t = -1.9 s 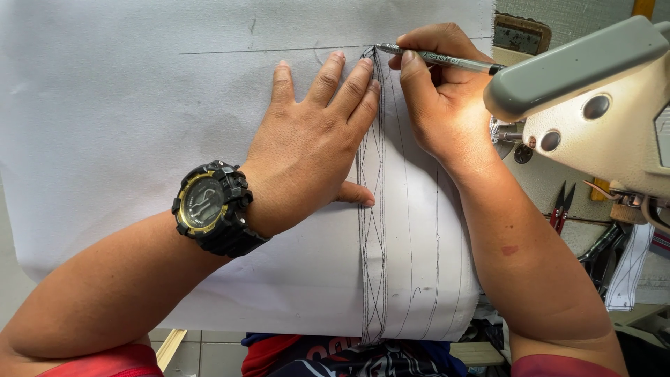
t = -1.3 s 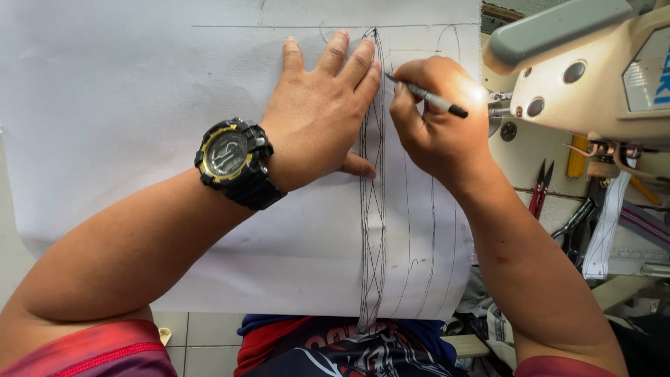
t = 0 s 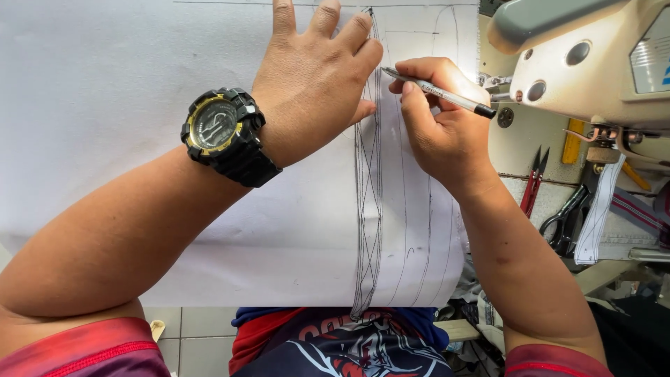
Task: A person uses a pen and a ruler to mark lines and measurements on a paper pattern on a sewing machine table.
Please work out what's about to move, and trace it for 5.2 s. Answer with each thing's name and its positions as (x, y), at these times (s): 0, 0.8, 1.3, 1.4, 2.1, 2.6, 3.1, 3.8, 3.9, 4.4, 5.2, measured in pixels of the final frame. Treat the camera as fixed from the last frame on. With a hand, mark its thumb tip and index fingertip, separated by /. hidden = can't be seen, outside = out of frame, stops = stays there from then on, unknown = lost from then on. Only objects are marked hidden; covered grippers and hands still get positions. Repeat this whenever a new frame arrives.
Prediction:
pen with black end: (439, 92) (438, 45) (423, 27) (426, 30) (443, 9) outside outside outside outside outside outside
left hand: (375, 107)/(367, 52) (371, 136)/outside (367, 135)/(377, 0) (368, 136)/(377, 0) (370, 134)/(366, 30) (373, 132)/(363, 33) stops
right hand: (411, 86)/(397, 73) (404, 40)/(398, 38) (387, 22)/(375, 28) (386, 28)/(376, 39) (420, 4)/(410, 11) (375, 0)/(370, 20) outside/(374, 7) outside outside (379, 0)/(375, 20) outside/(375, 24)

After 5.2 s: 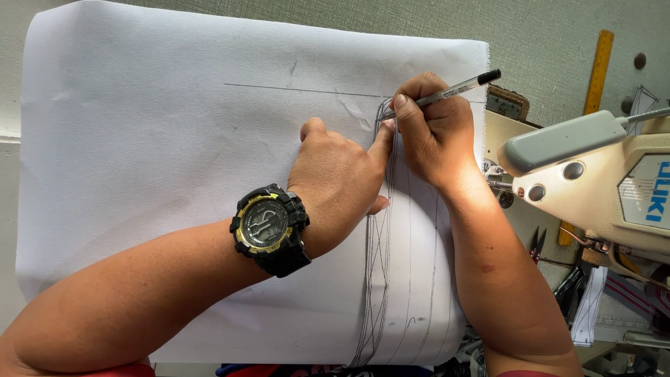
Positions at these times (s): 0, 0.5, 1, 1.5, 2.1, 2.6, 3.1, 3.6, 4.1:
pen with black end: (441, 96) (439, 97) (447, 103) (434, 190) (426, 197) (403, 263) (434, 223) (420, 346) (428, 216)
large white pattern sheet: (252, 180) (252, 180) (252, 180) (252, 180) (252, 180) (252, 180) (252, 180) (252, 180) (258, 160)
narrow white pattern strip with crisscross lines: (378, 237) (378, 237) (378, 237) (378, 237) (378, 237) (378, 237) (378, 237) (378, 237) (377, 219)
left hand: (388, 204)/(384, 121) (388, 205)/(385, 121) (388, 203)/(385, 120) (387, 210)/(387, 115) (384, 231)/(387, 113) (375, 231)/(399, 147) (374, 279)/(376, 196) (375, 292)/(374, 192) (385, 258)/(393, 138)
right hand: (404, 99)/(398, 117) (403, 98)/(397, 114) (407, 94)/(401, 97) (414, 175)/(407, 174) (403, 190)/(398, 198) (390, 243)/(386, 241) (419, 211)/(410, 202) (405, 317)/(407, 329) (412, 214)/(408, 198)

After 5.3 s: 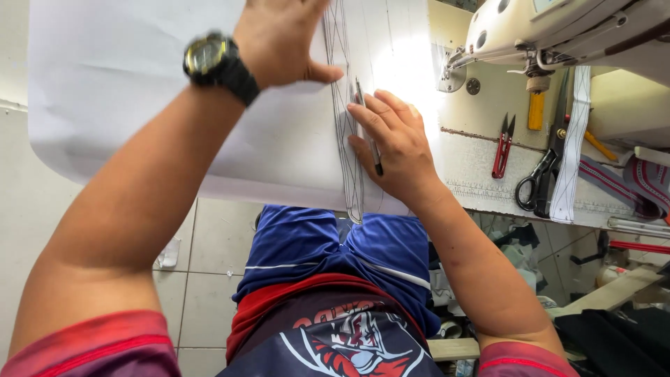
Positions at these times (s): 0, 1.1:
pen with black end: (368, 126) (370, 104)
large white pattern sheet: (230, 37) (226, 53)
right hand: (352, 137)/(352, 109) (357, 100)/(350, 107)

